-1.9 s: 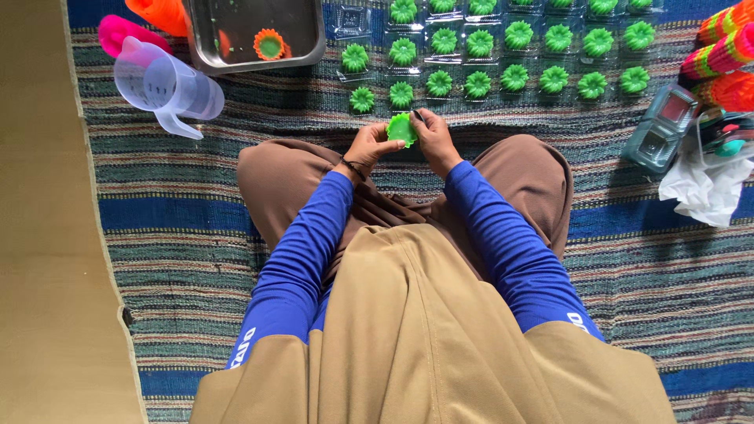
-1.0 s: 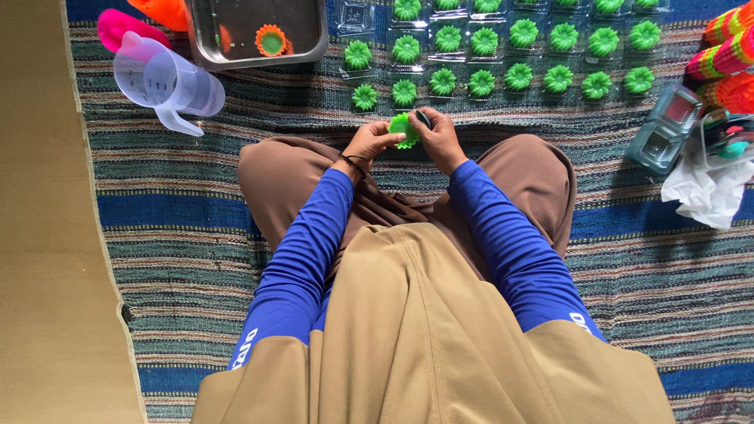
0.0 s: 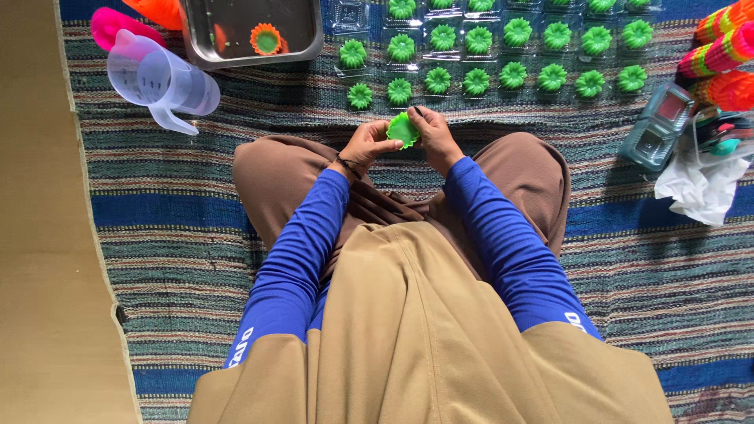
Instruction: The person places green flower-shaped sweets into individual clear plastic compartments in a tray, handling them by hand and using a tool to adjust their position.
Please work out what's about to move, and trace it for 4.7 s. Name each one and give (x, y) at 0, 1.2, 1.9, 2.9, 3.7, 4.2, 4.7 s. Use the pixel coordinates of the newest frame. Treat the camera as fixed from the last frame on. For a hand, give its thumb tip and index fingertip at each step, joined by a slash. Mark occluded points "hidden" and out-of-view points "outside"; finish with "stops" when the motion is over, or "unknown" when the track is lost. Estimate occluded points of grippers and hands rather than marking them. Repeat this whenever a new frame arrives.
green fluted mold with sweet: (403, 130) (400, 123) (406, 114) (398, 84) (352, 19) stops
small dark-handled tool: (417, 112) (421, 114) (427, 105) (422, 79) (370, 10) stops
left hand: (410, 145)/(404, 134) (401, 124)/(397, 123) (376, 52)/(354, 33) (372, 28)/(367, 33) (348, 22)/(346, 9) (356, 26)/(349, 13) (359, 28)/(349, 16)
right hand: (407, 108)/(405, 119) (409, 113)/(411, 123) (415, 105)/(415, 111) (410, 80)/(412, 87) (352, 10)/outside (355, 11)/(362, 6) (355, 20)/(367, 14)

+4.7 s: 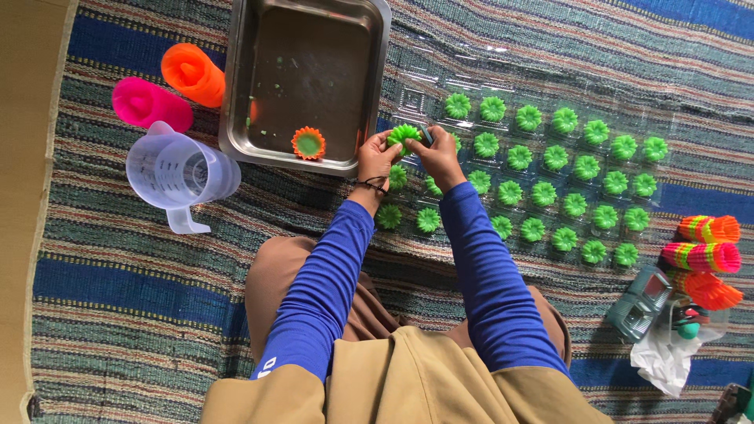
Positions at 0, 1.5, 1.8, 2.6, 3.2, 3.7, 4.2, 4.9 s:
green fluted mold with sweet: (404, 138) (419, 145) (419, 151) (449, 214) (430, 267) (434, 276) (429, 260) (428, 268)
small dark-handled tool: (426, 135) (448, 150) (450, 158) (484, 226) (451, 261) (456, 273) (459, 268) (446, 256)
left hand: (404, 143)/(395, 129) (438, 169)/(424, 124) (436, 170)/(426, 134) (450, 230)/(450, 220) (432, 281)/(429, 267) (439, 286)/(430, 275) (422, 266)/(415, 256) (433, 288)/(431, 271)
right hand: (406, 141)/(417, 137) (431, 151)/(431, 132) (439, 153)/(432, 136) (462, 228)/(464, 211) (441, 256)/(435, 256) (439, 268)/(435, 271) (441, 264)/(437, 261) (437, 249)/(432, 262)

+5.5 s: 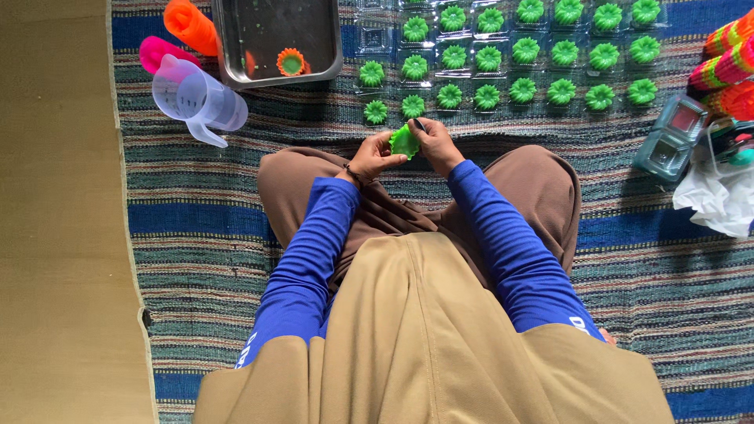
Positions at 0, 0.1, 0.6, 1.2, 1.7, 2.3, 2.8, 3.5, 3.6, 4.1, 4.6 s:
green fluted mold with sweet: (404, 140) (404, 141) (407, 146) (403, 141) (406, 138) (406, 139) (405, 147) (405, 146) (407, 145) (408, 144) (409, 157)
right hand: (406, 119)/(407, 136) (406, 119)/(407, 136) (404, 126)/(409, 136) (406, 128)/(404, 132) (407, 118)/(407, 133) (406, 121)/(409, 134) (404, 126)/(404, 128) (404, 128)/(405, 139) (406, 126)/(405, 139) (406, 120)/(409, 138) (400, 137)/(406, 144)

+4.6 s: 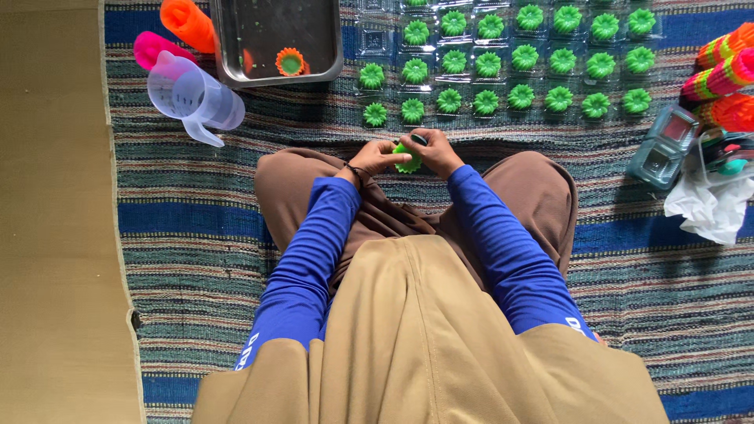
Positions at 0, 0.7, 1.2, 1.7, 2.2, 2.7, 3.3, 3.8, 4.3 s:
green fluted mold with sweet: (406, 158) (399, 149) (402, 145) (405, 151) (401, 142) (404, 148) (404, 144) stops
left hand: (413, 160)/(406, 157) (408, 160)/(403, 151) (408, 157)/(402, 149) (408, 151)/(401, 154) (402, 148)/(395, 146) (410, 159)/(405, 152) (412, 158)/(405, 151) (409, 150)/(403, 144) (404, 145)/(397, 141)
right hand: (397, 139)/(403, 146) (405, 136)/(404, 141) (405, 127)/(406, 141) (403, 134)/(406, 143) (406, 135)/(406, 140) (404, 130)/(406, 144) (404, 124)/(406, 140) (407, 123)/(408, 136) (404, 133)/(404, 136)

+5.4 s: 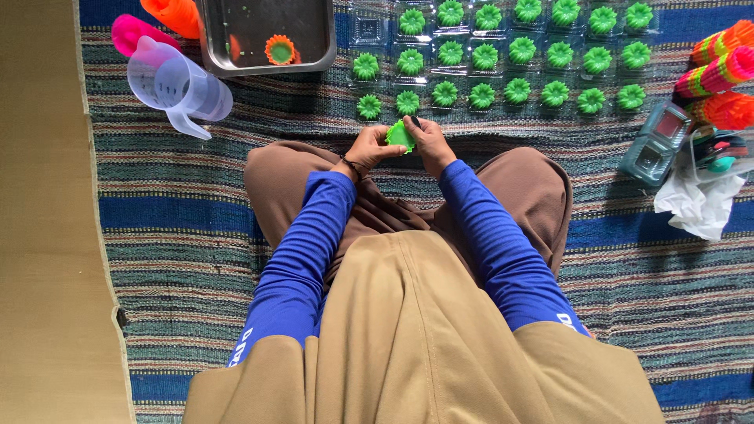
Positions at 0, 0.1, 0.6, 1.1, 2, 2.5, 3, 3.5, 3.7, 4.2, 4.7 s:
green fluted mold with sweet: (401, 137) (401, 136) (394, 128) (400, 141) (403, 137) (401, 138) (394, 126) (397, 130) (399, 129) (402, 129) (407, 122)
left hand: (408, 150)/(401, 142) (409, 151)/(401, 142) (398, 138)/(390, 133) (398, 137)/(391, 129) (407, 149)/(402, 140) (406, 150)/(402, 140) (403, 128)/(396, 126) (400, 137)/(394, 134) (404, 140)/(397, 134) (406, 138)/(400, 134) (371, 78)/(369, 80)

